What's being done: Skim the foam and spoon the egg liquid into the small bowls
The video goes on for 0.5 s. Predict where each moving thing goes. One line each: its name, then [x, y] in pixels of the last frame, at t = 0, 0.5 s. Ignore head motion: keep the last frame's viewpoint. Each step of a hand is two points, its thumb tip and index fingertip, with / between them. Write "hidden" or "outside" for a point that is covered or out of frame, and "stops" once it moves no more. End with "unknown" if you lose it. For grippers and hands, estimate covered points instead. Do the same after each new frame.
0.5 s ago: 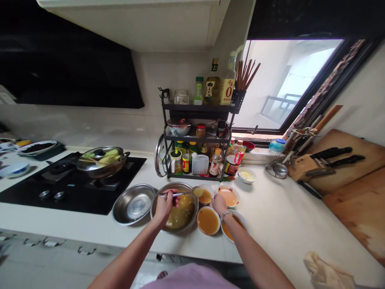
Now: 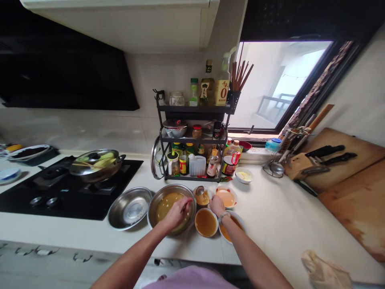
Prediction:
metal ladle with black handle: [192, 197] [165, 208]
left hand: [189, 204]/[194, 203] [159, 211]/[163, 210]

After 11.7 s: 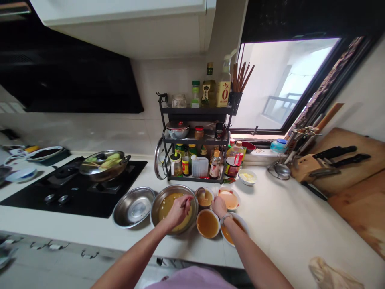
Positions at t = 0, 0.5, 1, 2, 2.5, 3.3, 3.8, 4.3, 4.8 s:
metal ladle with black handle: [193, 197] [176, 204] [171, 210] [187, 207] [181, 208] [148, 203] [172, 205] [177, 205] [162, 200]
left hand: [190, 200]/[194, 200] [175, 209]/[180, 208] [174, 214]/[176, 215] [114, 219]/[115, 218] [115, 218]/[116, 219] [116, 218]/[116, 221] [116, 219]/[116, 219] [118, 220]/[118, 214] [118, 219]/[119, 213]

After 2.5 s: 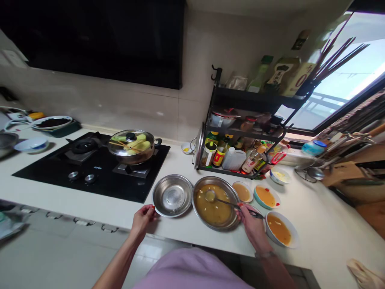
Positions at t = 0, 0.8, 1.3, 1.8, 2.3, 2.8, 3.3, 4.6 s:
metal ladle with black handle: [229, 203] [199, 197] [222, 200] [225, 200] [213, 194] [198, 195] [219, 200] [200, 193]
right hand: [240, 204]/[239, 204] [204, 201]/[201, 198] [226, 208]/[224, 204] [235, 200]/[235, 201] [221, 193]/[221, 193] [208, 209]/[202, 204] [227, 203]/[225, 202] [209, 206]/[203, 201]

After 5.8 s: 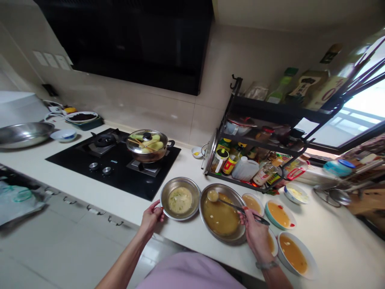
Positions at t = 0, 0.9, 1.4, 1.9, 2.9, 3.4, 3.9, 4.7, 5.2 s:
metal ladle with black handle: hidden [227, 207] [232, 213] [234, 209] [224, 204] [232, 213] [235, 212] [207, 203] [225, 213]

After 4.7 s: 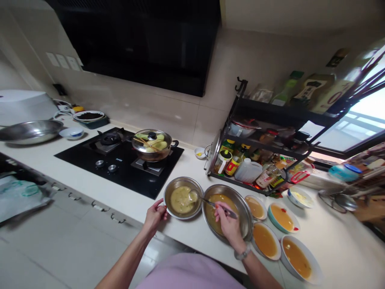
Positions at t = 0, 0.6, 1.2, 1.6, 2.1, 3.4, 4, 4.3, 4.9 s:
metal ladle with black handle: [211, 203] [228, 213] [233, 211] [236, 209] [217, 204] [236, 215] [226, 204] [209, 207] [233, 212]
right hand: [218, 206]/[214, 204] [235, 222]/[231, 217] unknown

